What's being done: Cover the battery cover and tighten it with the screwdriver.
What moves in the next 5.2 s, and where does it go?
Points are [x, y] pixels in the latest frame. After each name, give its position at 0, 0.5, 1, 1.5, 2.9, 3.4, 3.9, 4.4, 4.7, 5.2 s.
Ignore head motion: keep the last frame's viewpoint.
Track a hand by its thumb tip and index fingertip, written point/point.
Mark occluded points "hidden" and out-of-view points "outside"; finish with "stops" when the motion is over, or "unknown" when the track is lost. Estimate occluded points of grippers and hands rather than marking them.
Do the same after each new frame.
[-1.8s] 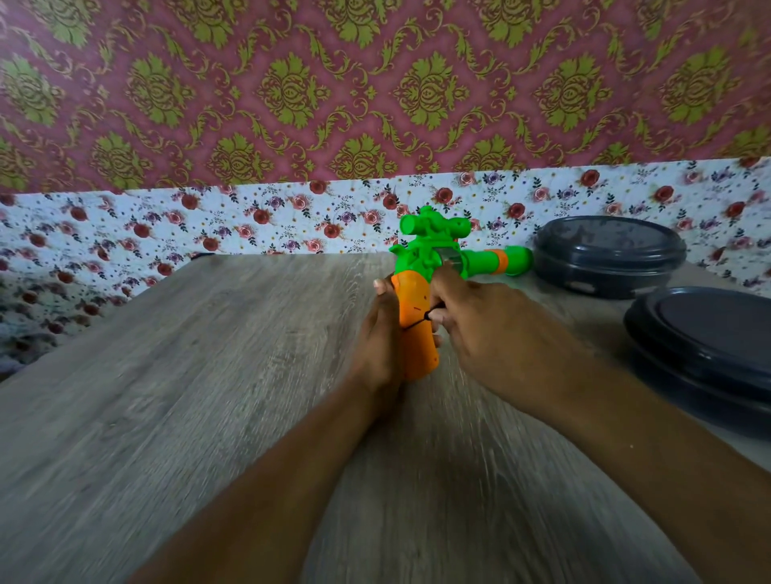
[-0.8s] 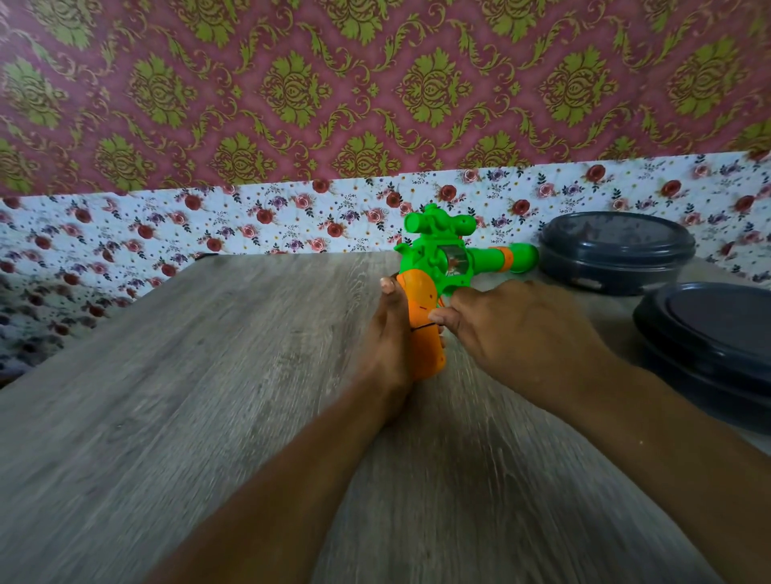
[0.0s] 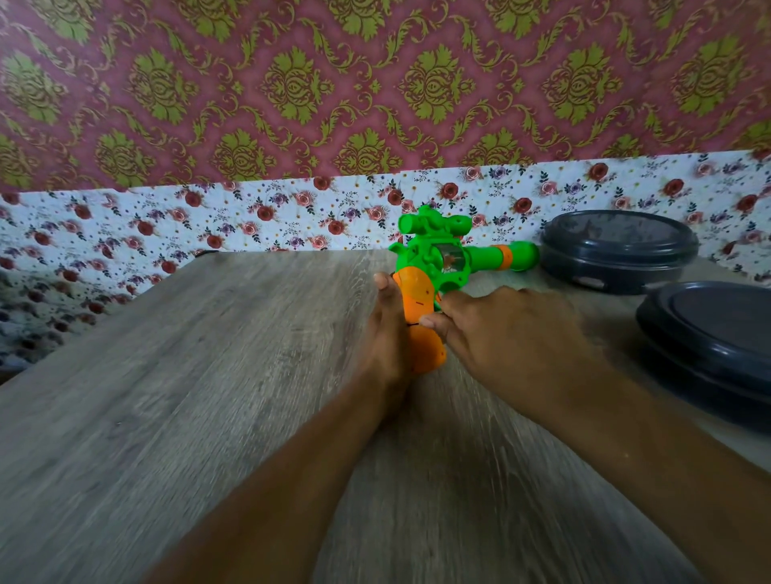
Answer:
small black screwdriver: [416, 324] [438, 305] [415, 324] [439, 302] [438, 315] [437, 320] [447, 316] [464, 308] [458, 319] [471, 312]
left hand: [384, 264]/[441, 279] [379, 267]/[430, 270] [387, 278]/[437, 292] [368, 272]/[424, 270] [402, 268]/[433, 265] [388, 272]/[450, 298] [398, 275]/[422, 272] [406, 269]/[433, 269] [405, 265]/[429, 266] [382, 267]/[440, 276]
right hand: [410, 316]/[436, 301] [420, 302]/[438, 295] [414, 305]/[462, 328] [433, 287]/[447, 288] [426, 284]/[479, 323] [434, 316]/[418, 298] [429, 314]/[428, 316] [434, 303]/[443, 327] [420, 305]/[476, 337] [439, 292]/[453, 343]

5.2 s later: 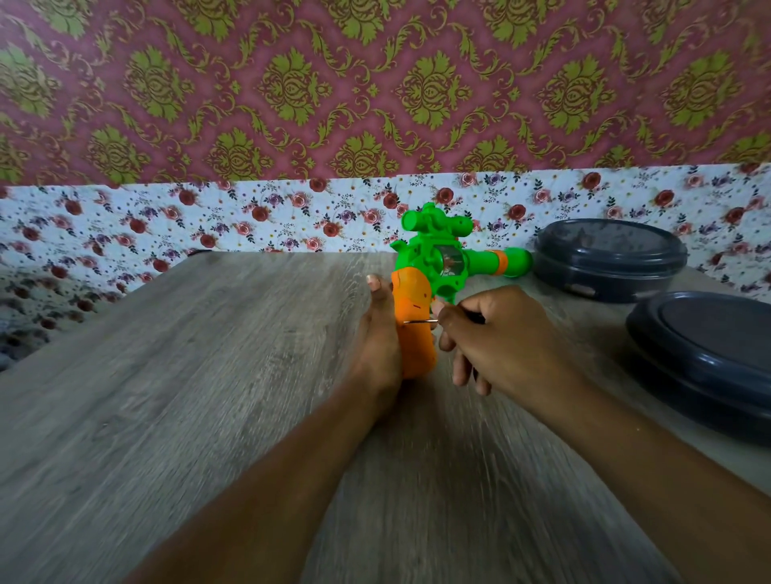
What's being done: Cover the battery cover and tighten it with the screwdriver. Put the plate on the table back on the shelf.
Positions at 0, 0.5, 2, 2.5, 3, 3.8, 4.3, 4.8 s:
green and orange toy gun: [434, 266] [423, 268] [422, 268] [412, 282] [384, 299] stops
small black screwdriver: [464, 318] [450, 325] [480, 308] [438, 352] [474, 355] [534, 361] [547, 384] hidden
left hand: [376, 270]/[434, 281] [363, 266]/[401, 287] [365, 270]/[418, 296] [382, 293]/[394, 312] [371, 333]/[373, 346] [515, 381]/[497, 339] [512, 396]/[488, 354] [500, 409]/[478, 394]
right hand: [432, 297]/[445, 348] [415, 324]/[408, 327] [456, 297]/[432, 300] [393, 374]/[415, 346] [377, 394]/[397, 347] [530, 367]/[496, 350] [544, 380]/[507, 353] [551, 408]/[523, 382]

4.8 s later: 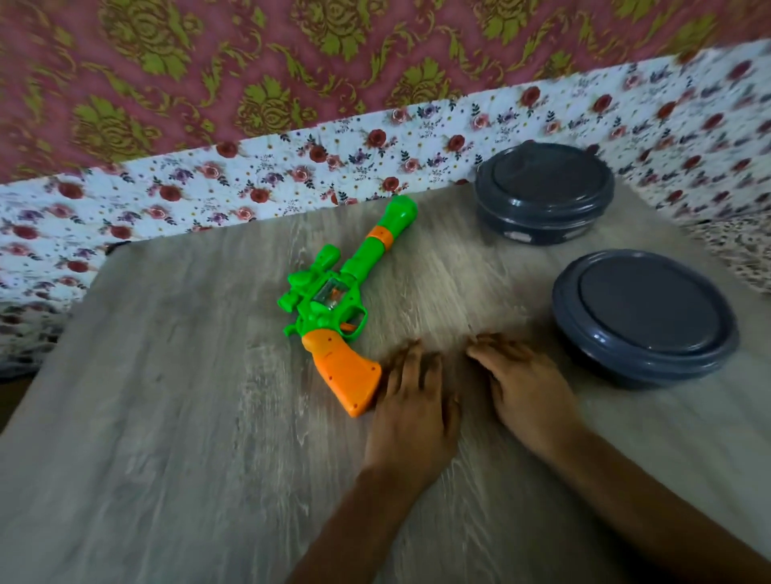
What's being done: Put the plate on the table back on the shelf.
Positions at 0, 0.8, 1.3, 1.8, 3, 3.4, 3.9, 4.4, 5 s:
deep round gray lidded dish: [543, 190] [543, 190] [543, 190] [538, 191] [217, 246] [148, 285] outside outside outside
shallow dark gray lidded plate: [644, 314] [644, 314] [625, 329] [619, 338] [409, 349] [362, 339] [159, 375] outside outside
left hand: [452, 399]/[434, 375] [471, 378]/[439, 335] [525, 229]/[503, 245] [539, 193]/[528, 216] [176, 289]/[175, 294] [98, 341]/[110, 344] outside outside outside
right hand: [492, 381]/[470, 357] [536, 323]/[538, 342] [703, 251]/[688, 255] [684, 256]/[664, 271] [463, 260]/[459, 288] [396, 249]/[402, 270] [166, 285]/[202, 302] outside outside

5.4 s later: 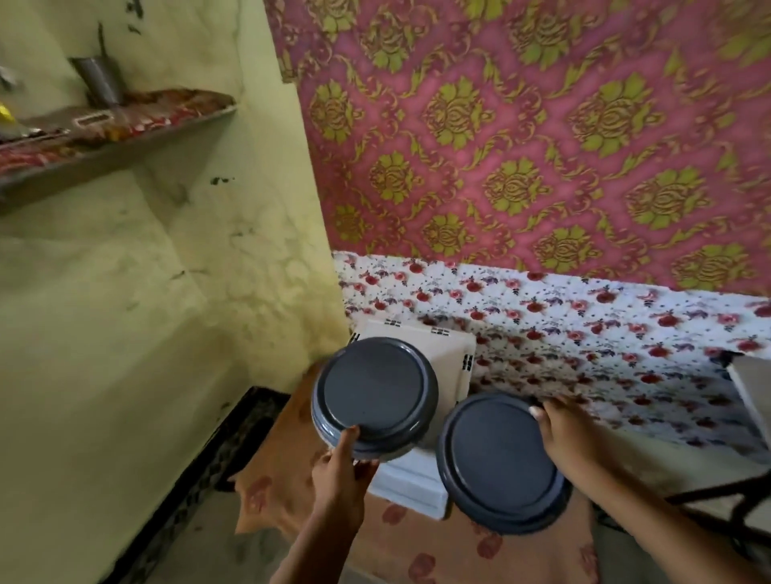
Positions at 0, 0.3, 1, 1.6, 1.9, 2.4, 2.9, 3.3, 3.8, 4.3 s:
small black screwdriver: hidden hidden hidden [439, 537] [420, 552] [443, 479] [428, 525] [355, 435] [346, 401] [338, 374]
deep round gray lidded dish: [375, 397] [384, 376] [404, 366] stops
shallow dark gray lidded plate: [504, 461] [492, 492] [470, 524] [402, 536] [399, 489] [410, 473] [406, 474] [406, 474] [406, 474] hidden
left hand: [363, 429]/[364, 434] [362, 399]/[367, 409] [372, 394]/[377, 408] [345, 506]/[349, 508] [356, 477]/[361, 484] [370, 443]/[380, 446] [343, 461]/[348, 465] [315, 441]/[305, 417] [316, 445]/[318, 395] [315, 449]/[320, 397]
right hand: [536, 401]/[542, 421] [522, 435]/[525, 430] [507, 505]/[505, 507] [450, 526]/[434, 536] [428, 521]/[415, 512] [445, 465]/[434, 456] [431, 493]/[416, 496] [343, 432]/[344, 431] [320, 384]/[309, 376] [334, 391]/[338, 385]

